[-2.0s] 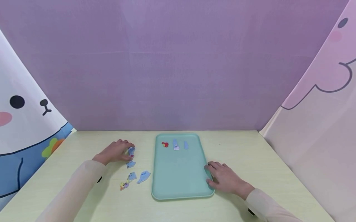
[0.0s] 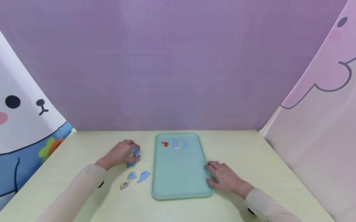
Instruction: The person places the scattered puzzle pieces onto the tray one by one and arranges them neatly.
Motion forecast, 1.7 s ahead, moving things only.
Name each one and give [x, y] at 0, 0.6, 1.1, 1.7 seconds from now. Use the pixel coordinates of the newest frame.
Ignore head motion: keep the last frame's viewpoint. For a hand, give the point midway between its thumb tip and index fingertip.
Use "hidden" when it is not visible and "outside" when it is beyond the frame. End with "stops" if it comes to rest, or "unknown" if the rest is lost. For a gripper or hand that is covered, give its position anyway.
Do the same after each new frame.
blue puzzle piece with red spot: [137, 153] [144, 155] [154, 158] [161, 158]
left hand: [137, 155] [144, 156] [155, 159] [161, 159]

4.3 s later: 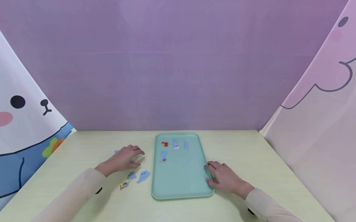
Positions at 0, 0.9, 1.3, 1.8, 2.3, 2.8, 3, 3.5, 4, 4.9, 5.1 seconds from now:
small blue puzzle piece: hidden [131, 164] [131, 164] [131, 164] [130, 164] [130, 163] [132, 162] [141, 161] [154, 161] [172, 161] [173, 159]
left hand: [141, 161] [130, 165] [131, 166] [131, 165] [131, 166] [131, 165] [132, 164] [141, 163] [154, 162] [172, 163] [174, 161]

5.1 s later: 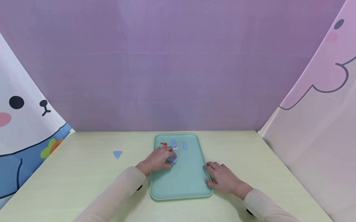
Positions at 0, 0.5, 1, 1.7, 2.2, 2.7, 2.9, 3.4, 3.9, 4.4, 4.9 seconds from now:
left hand: [173, 162] [174, 160] [175, 158] [174, 159] [168, 162] [156, 166] [152, 167] [143, 174] [141, 178] stops

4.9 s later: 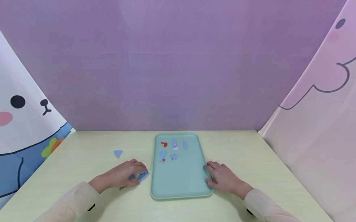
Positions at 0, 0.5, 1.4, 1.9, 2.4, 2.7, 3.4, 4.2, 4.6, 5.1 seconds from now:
large tapered blue puzzle piece: [144, 176] [142, 176] [142, 176] [142, 176] [141, 176] [141, 176] [141, 175] [145, 169] [152, 167] [163, 163]
left hand: [142, 179] [141, 180] [140, 179] [139, 179] [139, 179] [139, 179] [139, 178] [144, 171] [151, 169] [162, 165]

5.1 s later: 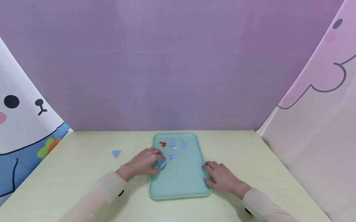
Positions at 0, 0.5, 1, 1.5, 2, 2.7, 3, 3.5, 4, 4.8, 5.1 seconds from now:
large tapered blue puzzle piece: [161, 163] [172, 160] [179, 158] [183, 156] stops
left hand: [161, 165] [171, 162] [180, 159] [184, 158] [184, 158] [183, 157] [183, 157] [180, 157] [171, 158] [150, 169] [142, 173]

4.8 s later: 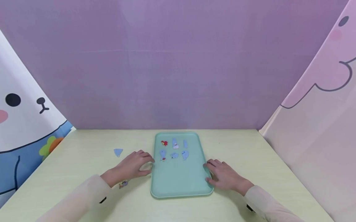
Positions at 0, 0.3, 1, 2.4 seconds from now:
left hand: [151, 168] [143, 172] [131, 176] [131, 177]

